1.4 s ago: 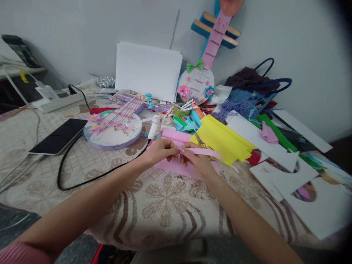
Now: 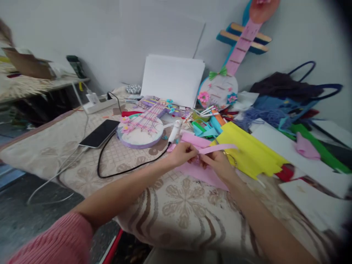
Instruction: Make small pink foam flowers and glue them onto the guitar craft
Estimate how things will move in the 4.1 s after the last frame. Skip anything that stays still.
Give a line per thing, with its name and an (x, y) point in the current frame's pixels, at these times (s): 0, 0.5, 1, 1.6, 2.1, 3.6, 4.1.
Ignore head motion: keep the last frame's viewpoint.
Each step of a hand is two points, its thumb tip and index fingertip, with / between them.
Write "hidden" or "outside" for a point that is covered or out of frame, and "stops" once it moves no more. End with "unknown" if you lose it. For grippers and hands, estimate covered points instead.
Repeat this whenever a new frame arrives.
gold-handled scissors: (227, 155) (226, 156) (232, 152) (216, 169) (213, 167) (222, 165) hidden
long pink foam strip: (218, 147) (215, 138) (216, 138) (218, 138) (218, 143) (221, 132) (221, 132)
small pink foam piece: (198, 152) (195, 148) (196, 147) (199, 150) (200, 151) (198, 153) (202, 160)
left hand: (198, 153)/(196, 156) (196, 147)/(194, 149) (197, 148)/(194, 149) (198, 147)/(196, 149) (201, 152)/(198, 153) (200, 154)/(197, 155) (203, 161)/(199, 162)
right hand: (201, 154)/(201, 158) (221, 151)/(224, 153) (234, 164)/(238, 163) (215, 173)/(215, 183) (214, 171)/(213, 182) (218, 168)/(225, 175) (210, 159)/(206, 158)

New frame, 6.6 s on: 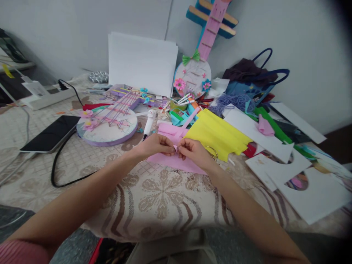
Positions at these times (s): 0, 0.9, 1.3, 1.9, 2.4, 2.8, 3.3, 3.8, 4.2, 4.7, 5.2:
small pink foam piece: (176, 149) (175, 150) (175, 148) (176, 143) (177, 146) (177, 147) (178, 144) (178, 146) (177, 147) (183, 140) (176, 145)
left hand: (175, 152)/(175, 150) (177, 149)/(174, 150) (177, 150)/(174, 149) (175, 145)/(178, 144) (175, 147)/(177, 149) (173, 147)/(173, 151) (175, 144)/(175, 145) (175, 147)/(176, 149) (173, 146)/(174, 149) (171, 141)/(169, 143) (177, 146)/(175, 148)
right hand: (178, 149)/(179, 151) (177, 148)/(179, 151) (176, 148)/(179, 152) (178, 146)/(181, 150) (177, 146)/(181, 151) (177, 148)/(180, 152) (179, 145)/(183, 150) (178, 147)/(182, 151) (177, 148)/(181, 152) (184, 140)/(186, 145) (177, 147)/(180, 151)

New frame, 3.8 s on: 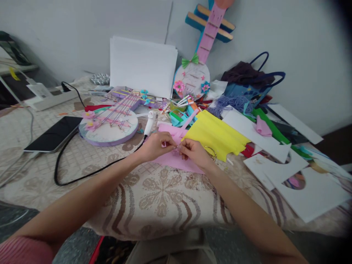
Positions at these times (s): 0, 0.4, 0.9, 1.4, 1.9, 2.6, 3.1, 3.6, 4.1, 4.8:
small pink foam piece: (178, 146) (177, 146) (182, 140) (176, 145) (176, 146) (176, 148) stops
left hand: (175, 147)/(176, 149) (173, 146)/(174, 149) (171, 141)/(168, 143) (177, 146)/(174, 148) (177, 146)/(175, 149) (176, 149)/(173, 150) stops
right hand: (178, 147)/(181, 150) (176, 148)/(181, 151) (183, 140)/(185, 145) (177, 146)/(179, 150) (178, 146)/(179, 150) (178, 147)/(178, 151) (177, 151)/(178, 151) (177, 150)/(179, 152) stops

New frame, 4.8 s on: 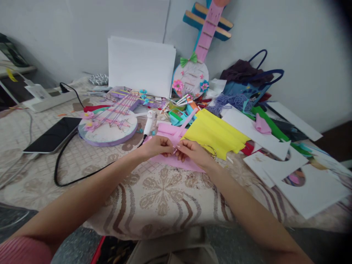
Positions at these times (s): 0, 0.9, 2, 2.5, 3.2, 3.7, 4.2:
right hand: (177, 146)/(178, 152) (176, 151)/(177, 152) (177, 148)/(178, 151) (176, 148)/(178, 152) (175, 152)/(177, 152) stops

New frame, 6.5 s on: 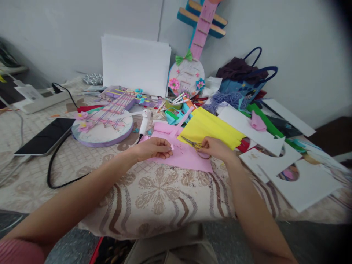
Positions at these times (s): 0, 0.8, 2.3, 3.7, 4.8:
gold-handled scissors: (196, 145) (179, 139) (175, 148) (175, 148) (181, 139)
small pink foam piece: (172, 147) (172, 147) (167, 138) (166, 137) (171, 146)
left hand: (173, 150)/(170, 149) (174, 150)/(171, 151) (168, 139)/(168, 141) (168, 138)/(166, 140) (172, 149)/(170, 150)
right hand: (199, 150)/(204, 149) (174, 150)/(177, 151) (176, 153)/(182, 162) (175, 153)/(182, 161) (175, 147)/(176, 148)

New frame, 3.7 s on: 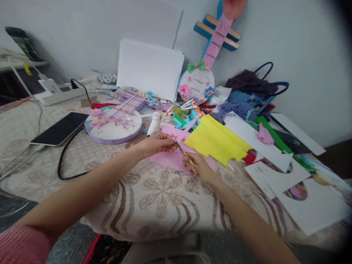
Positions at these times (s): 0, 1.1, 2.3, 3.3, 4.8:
gold-handled scissors: (184, 153) (191, 144) (187, 147) (183, 153) (184, 154)
small pink foam piece: (175, 141) (179, 150) (179, 153) (175, 141) (174, 141)
left hand: (176, 142)/(175, 144) (180, 153)/(177, 154) (181, 154)/(177, 157) (177, 143)/(175, 144) (177, 142)/(174, 143)
right hand: (182, 157)/(188, 166) (183, 152)/(183, 153) (182, 157)/(183, 158) (180, 156)/(185, 167) (180, 157)/(187, 167)

